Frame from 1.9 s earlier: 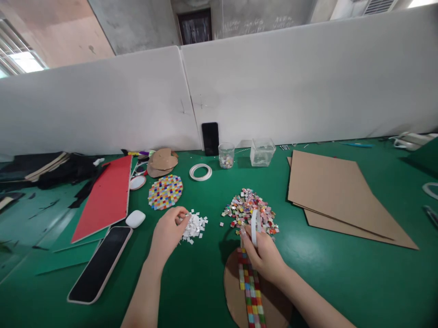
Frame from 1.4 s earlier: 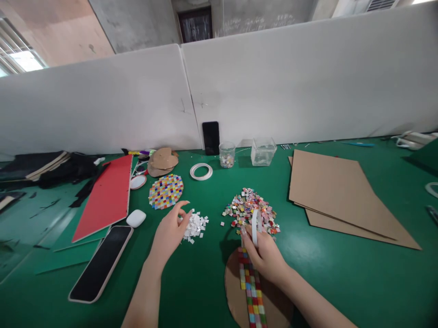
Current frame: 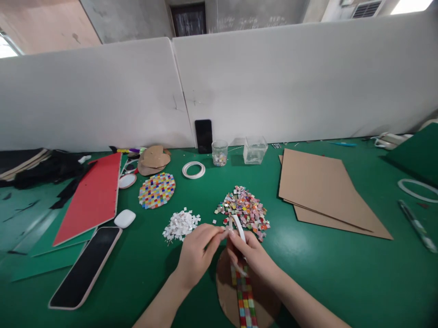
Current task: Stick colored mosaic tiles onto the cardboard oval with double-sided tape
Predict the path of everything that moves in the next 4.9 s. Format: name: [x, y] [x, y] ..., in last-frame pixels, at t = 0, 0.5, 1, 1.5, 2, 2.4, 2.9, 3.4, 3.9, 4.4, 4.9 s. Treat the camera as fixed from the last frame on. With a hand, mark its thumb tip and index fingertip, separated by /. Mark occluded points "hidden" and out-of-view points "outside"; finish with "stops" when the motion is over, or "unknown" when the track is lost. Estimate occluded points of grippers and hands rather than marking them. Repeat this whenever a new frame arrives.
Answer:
white double-sided tape roll: [239, 237] [234, 250] [220, 235] [224, 225] [220, 231] [219, 233] [218, 234] [219, 234] [221, 233] [221, 234] [224, 235]
small mosaic tile: [227, 231] [220, 230] [207, 221] [207, 222] [206, 223] [205, 224] [206, 225] [207, 226] [209, 226] stops
left hand: [217, 232]/[223, 232] [223, 235]/[227, 220] [209, 222]/[212, 209] [212, 233]/[223, 223] [197, 211]/[203, 217] [205, 214]/[208, 222] [205, 216]/[213, 224] [207, 219]/[214, 227] [209, 221]/[215, 229] [212, 222]/[213, 234] [213, 224]/[217, 217]
right hand: [228, 230]/[231, 255] [224, 260]/[234, 278] [226, 242]/[213, 239] [227, 231]/[225, 241] [223, 240]/[225, 251] stops

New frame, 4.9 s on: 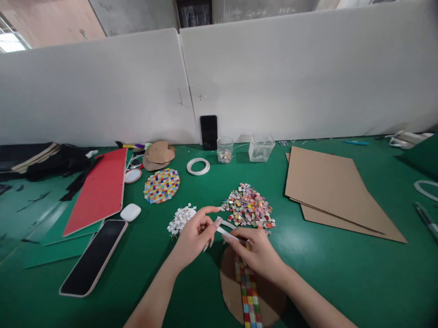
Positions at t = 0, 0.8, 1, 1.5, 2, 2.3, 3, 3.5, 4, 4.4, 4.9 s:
white double-sided tape roll: [229, 231] [233, 231] [250, 228] [280, 219] [260, 185] [262, 177] [268, 178] stops
small mosaic tile: [217, 223] [213, 218] [222, 215] [259, 202] [245, 183] [239, 174] [241, 180] stops
left hand: [217, 220]/[221, 213] [203, 207]/[197, 194] [181, 201]/[180, 193] [261, 200]/[257, 179] [246, 178]/[239, 161] [233, 177]/[227, 183] [239, 197]/[241, 198] [239, 196]/[240, 201] [239, 197]/[239, 203] [238, 195]/[239, 202] [240, 199]/[241, 202]
right hand: [226, 236]/[229, 250] [227, 252]/[230, 268] [258, 237]/[253, 249] [261, 200]/[260, 235] [242, 178]/[243, 201] [246, 170]/[248, 193] [244, 177]/[238, 189] [243, 179]/[242, 194] stops

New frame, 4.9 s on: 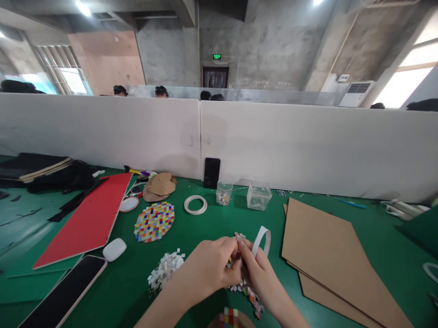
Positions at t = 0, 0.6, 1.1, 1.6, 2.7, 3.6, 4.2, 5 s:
left hand: [234, 261]/[235, 265] [234, 261]/[234, 267] [235, 262]/[235, 269] [234, 260]/[235, 267] [236, 260]/[235, 263] [232, 261]/[234, 263] [232, 260]/[235, 265] [221, 250]/[225, 254]
right hand: [237, 239]/[234, 256] [240, 241]/[237, 256] [240, 241]/[240, 259] [239, 242]/[241, 260] [237, 239]/[236, 257] [240, 239]/[239, 259] [237, 240]/[239, 260] [239, 243]/[243, 269]

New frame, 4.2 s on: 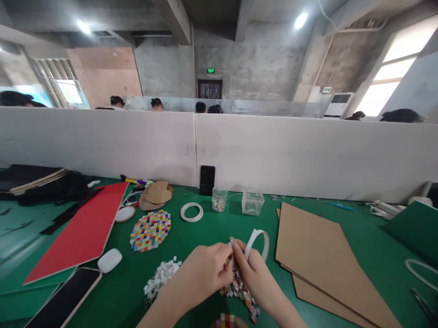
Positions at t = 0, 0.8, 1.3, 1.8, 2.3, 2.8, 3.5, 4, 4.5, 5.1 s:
white double-sided tape roll: [257, 247] [249, 250] [243, 280] [245, 295] [247, 312] outside outside outside outside outside
small mosaic tile: [231, 242] [230, 247] hidden hidden hidden outside outside outside hidden hidden
left hand: [227, 262]/[230, 267] [216, 253]/[221, 257] [183, 271]/[181, 279] [176, 272]/[180, 272] [197, 307]/[194, 316] outside outside outside outside outside
right hand: [231, 243]/[234, 262] [232, 245]/[237, 270] [226, 281]/[227, 294] unknown

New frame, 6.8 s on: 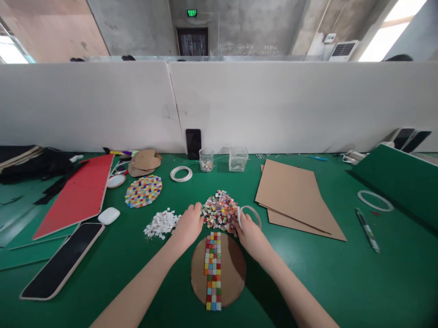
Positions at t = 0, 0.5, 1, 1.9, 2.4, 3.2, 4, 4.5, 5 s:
white double-sided tape roll: [249, 220] [254, 209] [243, 212] [248, 211] [244, 213] [251, 211] [246, 212] [250, 211] [250, 210]
left hand: [200, 217]/[202, 212] [208, 211]/[211, 207] [219, 223]/[222, 217] [213, 213]/[218, 212] [217, 220]/[217, 215] [209, 214]/[216, 213] [212, 218]/[217, 215] [208, 218]/[214, 215] [210, 224]/[216, 216]
right hand: [236, 221]/[233, 211] [241, 208]/[236, 205] [232, 213]/[227, 211] [236, 210]/[234, 217] [234, 214]/[228, 220] [239, 209]/[234, 218] [234, 213]/[231, 219] [238, 210]/[236, 219] [238, 210]/[237, 219]

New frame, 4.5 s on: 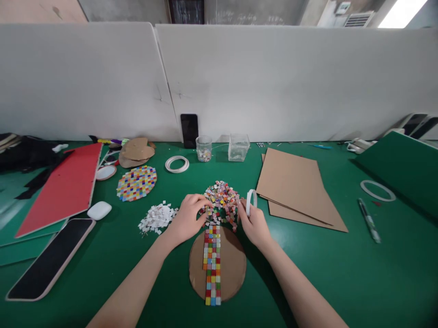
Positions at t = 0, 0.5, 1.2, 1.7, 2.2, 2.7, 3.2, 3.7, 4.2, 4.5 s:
white double-sided tape roll: [251, 204] [250, 203] [246, 210] [246, 212] [243, 209] [241, 205] stops
left hand: [206, 212]/[213, 209] [208, 218]/[215, 210] [210, 214]/[215, 213] [214, 217]/[221, 217] [217, 217]/[224, 215] [215, 212]/[221, 208] [211, 210]/[217, 206] [205, 208]/[206, 197] [204, 220]/[208, 203] [204, 222]/[209, 201]
right hand: [238, 204]/[235, 213] [238, 203]/[236, 212] [228, 223]/[239, 227] [231, 221]/[239, 230] [232, 212]/[234, 221] [236, 207]/[238, 214] [237, 210]/[240, 218] [237, 206]/[237, 210] [236, 207]/[237, 205] [235, 208]/[236, 205]

